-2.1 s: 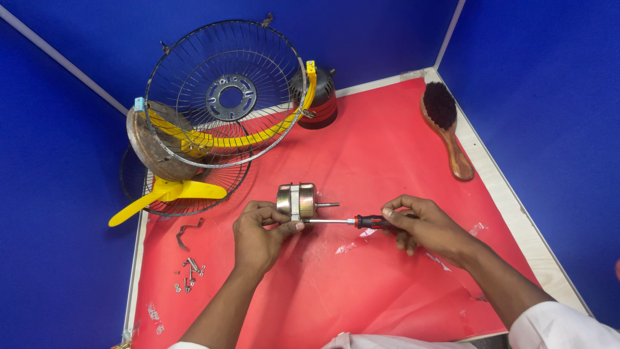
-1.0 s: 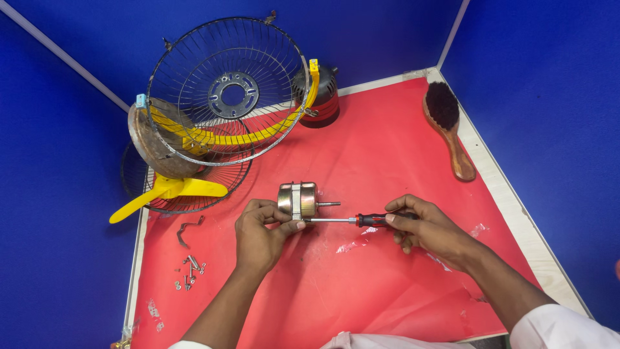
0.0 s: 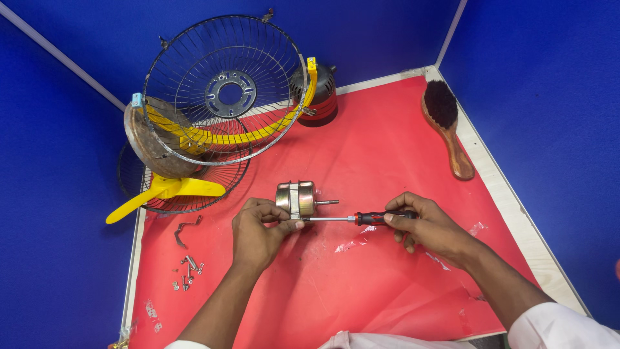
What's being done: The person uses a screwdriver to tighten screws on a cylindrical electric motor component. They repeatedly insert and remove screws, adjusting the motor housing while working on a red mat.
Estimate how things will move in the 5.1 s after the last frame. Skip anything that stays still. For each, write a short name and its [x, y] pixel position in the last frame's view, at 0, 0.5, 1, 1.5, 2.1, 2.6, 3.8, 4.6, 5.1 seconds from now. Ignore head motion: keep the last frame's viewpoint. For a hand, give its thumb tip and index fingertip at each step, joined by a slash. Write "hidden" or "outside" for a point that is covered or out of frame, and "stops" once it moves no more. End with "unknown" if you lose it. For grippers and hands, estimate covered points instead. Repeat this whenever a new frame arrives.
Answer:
right hand: [388, 217]/[386, 216] [390, 209]/[385, 212] [388, 206]/[388, 223] [392, 215]/[391, 222] [379, 240]/[377, 225] [378, 229]/[374, 227] [373, 229]/[367, 222] [371, 224]/[371, 242] [366, 237]/[363, 232]

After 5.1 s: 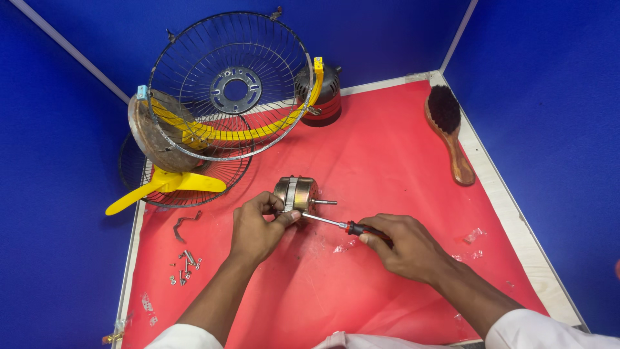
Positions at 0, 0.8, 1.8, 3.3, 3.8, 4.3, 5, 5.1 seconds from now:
screwdriver with black and red handle: [350, 228] [349, 229] [349, 229] [344, 196] [337, 195] [339, 196] [339, 191] [342, 185]
brass-coloured electric motor: [296, 196] [298, 196] [298, 196] [296, 199] [297, 205] [296, 214] [297, 207] [298, 197]
left hand: [296, 215]/[282, 215] [297, 217]/[283, 214] [296, 219]/[281, 217] [292, 207]/[288, 206] [299, 224]/[271, 201] [300, 238]/[282, 200] [302, 229]/[276, 185] [303, 221]/[275, 177]
right hand: [367, 237]/[364, 232] [362, 231]/[365, 249] [363, 243]/[356, 226] [342, 212]/[351, 207] [331, 212]/[344, 217] [333, 212]/[346, 224] [336, 212]/[343, 218] [338, 205]/[342, 208]

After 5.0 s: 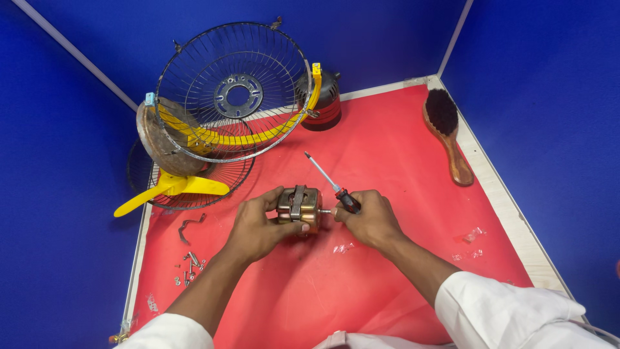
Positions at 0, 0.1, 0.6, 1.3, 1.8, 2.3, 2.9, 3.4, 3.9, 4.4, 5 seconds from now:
screwdriver with black and red handle: [340, 193] [343, 187] [342, 181] [342, 184] [341, 186] [341, 188] [344, 188] [342, 205] [341, 221] [344, 233] [327, 247]
brass-coloured electric motor: [298, 208] [300, 199] [302, 193] [304, 194] [306, 193] [306, 194] [304, 192] [311, 200] stops
left hand: [303, 230]/[278, 187] [304, 222]/[277, 179] [300, 213]/[289, 177] [291, 203]/[285, 178] [295, 203]/[291, 177] [295, 205]/[290, 178] [295, 207]/[287, 185] [281, 224]/[272, 214] [275, 243]/[267, 235] [242, 257]/[235, 254] [200, 284]/[196, 283]
right hand: [337, 213]/[344, 219] [339, 206]/[343, 210] [339, 201]/[344, 203] [338, 205]/[347, 206] [339, 209]/[344, 207] [340, 210]/[343, 208] [343, 209]/[346, 203] [336, 217]/[346, 225] [337, 234]/[345, 241] [339, 246]/[347, 250] [337, 260]/[336, 244]

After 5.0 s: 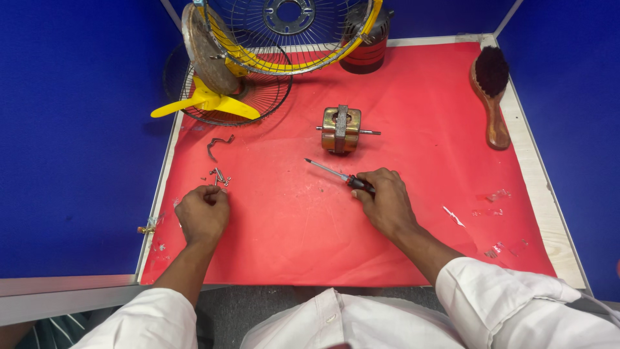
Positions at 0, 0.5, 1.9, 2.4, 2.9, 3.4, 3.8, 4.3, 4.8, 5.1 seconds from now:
long silver screw: hidden hidden hidden hidden hidden [249, 168] [323, 167] [344, 162] [353, 159] [352, 154]
left hand: [221, 192]/[218, 192] [226, 184]/[219, 184] [211, 169]/[205, 165] [215, 176]/[214, 172] [210, 173]/[216, 170] [241, 165]/[239, 163] [311, 166]/[306, 164] [333, 160]/[334, 155] [318, 155]/[319, 149] [318, 151]/[316, 144]
right hand: [357, 193]/[359, 178] [362, 190]/[359, 175] [360, 189]/[356, 175] [359, 189]/[357, 176] [362, 188]/[357, 175] [357, 189]/[355, 173] [336, 176]/[336, 165] [349, 165]/[347, 155] [358, 156]/[358, 150] [359, 153]/[361, 148]

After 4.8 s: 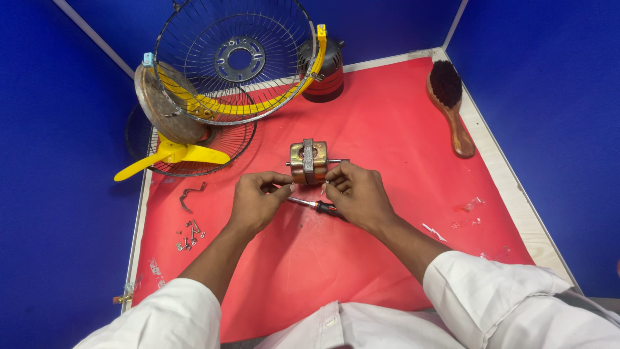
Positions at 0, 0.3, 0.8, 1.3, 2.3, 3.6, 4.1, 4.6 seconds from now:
long silver screw: [324, 188] [322, 184] [321, 173] [318, 174] [314, 174] stops
left hand: [291, 189]/[291, 182] [290, 185]/[288, 179] [282, 176]/[282, 171] [291, 176]/[290, 171] [299, 177]/[294, 171] [301, 173]/[299, 174] [303, 171]/[304, 172] [303, 175]/[294, 172]
right hand: [328, 185]/[327, 179] [328, 181]/[330, 177] [330, 170]/[330, 166] [326, 171]/[329, 173] [322, 176]/[323, 176] stops

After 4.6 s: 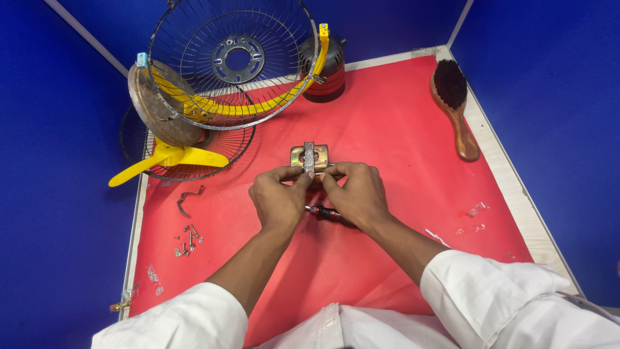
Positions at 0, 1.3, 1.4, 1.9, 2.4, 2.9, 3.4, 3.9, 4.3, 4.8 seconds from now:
screwdriver with black and red handle: [318, 210] [318, 210] [318, 210] [318, 213] [346, 212] [382, 189] [374, 188] [374, 184] stops
left hand: [307, 174]/[298, 170] [322, 177]/[303, 176] [323, 176]/[304, 174] [320, 176]/[303, 174] [318, 178]/[298, 174] stops
right hand: [325, 177]/[327, 176] [332, 185]/[324, 179] [333, 186]/[325, 180] [336, 241]/[333, 209] [367, 215]/[365, 206] [403, 198]/[401, 191] [400, 197]/[393, 189] [402, 199]/[393, 183] [401, 193]/[392, 178] [404, 180]/[399, 177]

